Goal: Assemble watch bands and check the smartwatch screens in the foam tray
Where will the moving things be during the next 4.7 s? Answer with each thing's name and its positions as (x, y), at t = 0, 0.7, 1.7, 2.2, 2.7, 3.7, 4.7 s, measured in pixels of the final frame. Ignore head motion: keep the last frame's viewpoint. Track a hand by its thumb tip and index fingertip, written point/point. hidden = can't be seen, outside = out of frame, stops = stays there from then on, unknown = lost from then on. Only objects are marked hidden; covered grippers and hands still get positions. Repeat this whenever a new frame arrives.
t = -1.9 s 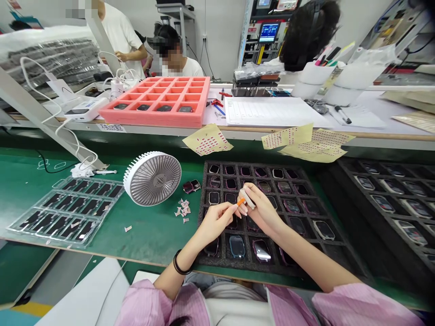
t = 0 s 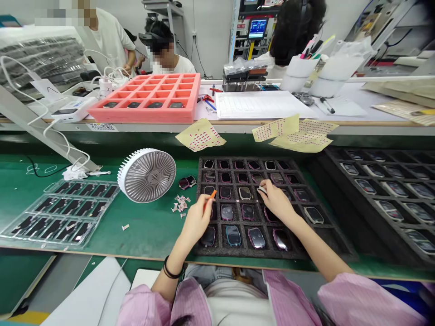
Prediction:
orange pry stick: (211, 197) (249, 203) (212, 199) (182, 206) (234, 204) (254, 200) (189, 202)
silver smartwatch case: (262, 191) (257, 200) (261, 188) (263, 192) stops
purple smartwatch case: (283, 194) (283, 194) (283, 194) (283, 193) (284, 187) (260, 199) (281, 193)
left hand: (213, 202)/(215, 202) (247, 206)/(249, 220) (221, 200)/(212, 211) (186, 206)/(185, 214) (232, 206)/(235, 215) (253, 203)/(251, 219) (196, 203)/(193, 204)
right hand: (257, 189)/(258, 187) (255, 188)/(255, 194) (257, 183)/(258, 180) (279, 189)/(283, 190) (277, 187)/(278, 183) (256, 187)/(255, 192) (294, 185)/(301, 192)

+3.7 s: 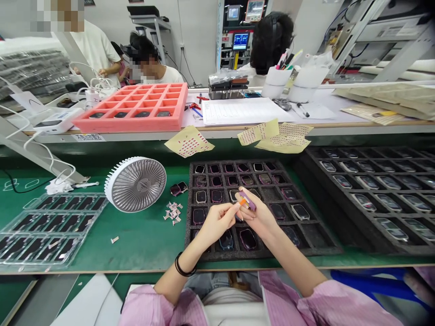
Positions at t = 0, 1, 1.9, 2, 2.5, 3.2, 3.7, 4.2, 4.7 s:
orange pry stick: (242, 202) (181, 210) (239, 205) (240, 206) (235, 206) (172, 212) (215, 191) (218, 196) (218, 196)
purple smartwatch case: (248, 201) (272, 195) stops
purple smartwatch case: (288, 193) (287, 191) (245, 201) (245, 202) (242, 204) (298, 188) (290, 195) stops
stack of purple smartwatch cases: hidden hidden hidden hidden hidden hidden hidden (201, 209) (218, 213)
left hand: (241, 205)/(240, 221) (188, 209)/(185, 210) (236, 208)/(239, 222) (236, 209)/(239, 223) (236, 207)/(234, 222) (182, 211)/(177, 213) (209, 210)/(211, 203) (208, 217)/(209, 204) (221, 221)/(228, 211)
right hand: (243, 189)/(243, 195) (281, 185)/(289, 192) (240, 190)/(240, 196) (240, 190)/(240, 197) (236, 192)/(237, 198) (293, 180)/(294, 182) (292, 197)/(290, 192) (299, 226)/(293, 217) (305, 228)/(299, 222)

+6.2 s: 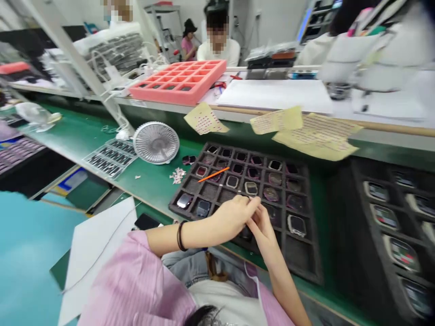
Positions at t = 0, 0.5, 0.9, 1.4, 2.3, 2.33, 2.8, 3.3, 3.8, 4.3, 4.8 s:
stack of purple smartwatch cases: (235, 205) (217, 204) (193, 190) (191, 181) (193, 195) (193, 195) (199, 189) (200, 187) stops
left hand: (243, 216)/(256, 208) (175, 181)/(176, 182) (174, 183)/(175, 183) (181, 177)/(186, 174) (185, 183)/(198, 184) (186, 183)/(199, 184) (179, 182)/(178, 181) (186, 178)/(188, 172) (191, 177)/(195, 174) (187, 180)/(199, 176) (182, 174)/(183, 175)
right hand: (246, 217)/(249, 200) (222, 197)/(215, 192) (197, 183)/(193, 179) (194, 176)/(196, 169) (193, 192)/(196, 180) (194, 192)/(196, 180) (202, 184)/(205, 173) (202, 185)/(206, 175) (197, 188)/(208, 177) (199, 186)/(210, 175) (200, 182)/(207, 173)

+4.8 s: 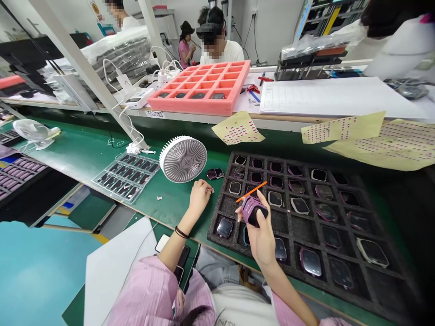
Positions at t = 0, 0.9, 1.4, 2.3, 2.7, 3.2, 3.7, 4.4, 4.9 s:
stack of purple smartwatch cases: (254, 212) (253, 212) (254, 213) (252, 212) (251, 211) (245, 221) (241, 223) (242, 225) (259, 218)
left hand: (210, 190)/(211, 191) (205, 189)/(206, 191) (245, 203)/(248, 200) (220, 192)/(222, 187) (215, 191)/(214, 192) (242, 217)/(243, 218) (239, 220)/(238, 224) (243, 227)/(237, 214) (256, 233)/(269, 207)

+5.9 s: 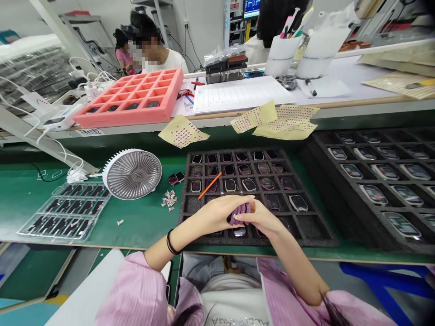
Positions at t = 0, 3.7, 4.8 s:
stack of purple smartwatch cases: (240, 215) (243, 202) (230, 206)
left hand: (244, 225)/(254, 201) (191, 217)/(196, 202) (228, 216)/(235, 196)
right hand: (234, 218)/(231, 205) (236, 207)/(237, 193) (234, 200)/(228, 194)

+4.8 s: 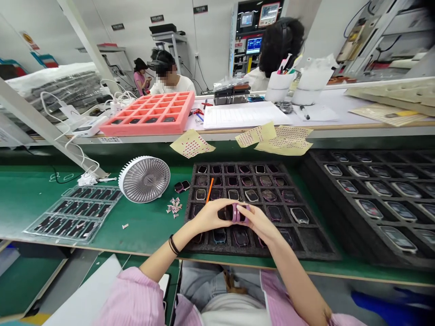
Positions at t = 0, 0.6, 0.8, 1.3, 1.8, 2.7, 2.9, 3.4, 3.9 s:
stack of mixed smartwatch cases: hidden hidden hidden (278, 213) (304, 215) (284, 233) (270, 239) (264, 228) (215, 227)
left hand: (233, 223)/(240, 204) (219, 218)/(225, 206) (237, 212)/(240, 207) (274, 218)/(281, 208) (301, 220)/(305, 209) (285, 242)/(286, 230) (267, 243)/(270, 234) (267, 241)/(267, 224) (215, 237)/(215, 216)
right hand: (239, 206)/(233, 202) (253, 208)/(253, 196) (257, 216)/(250, 203) (297, 244)/(284, 230) (340, 250)/(325, 236) (331, 248)/(317, 236) (324, 247)/(311, 235) (272, 232)/(266, 216) (214, 223)/(209, 212)

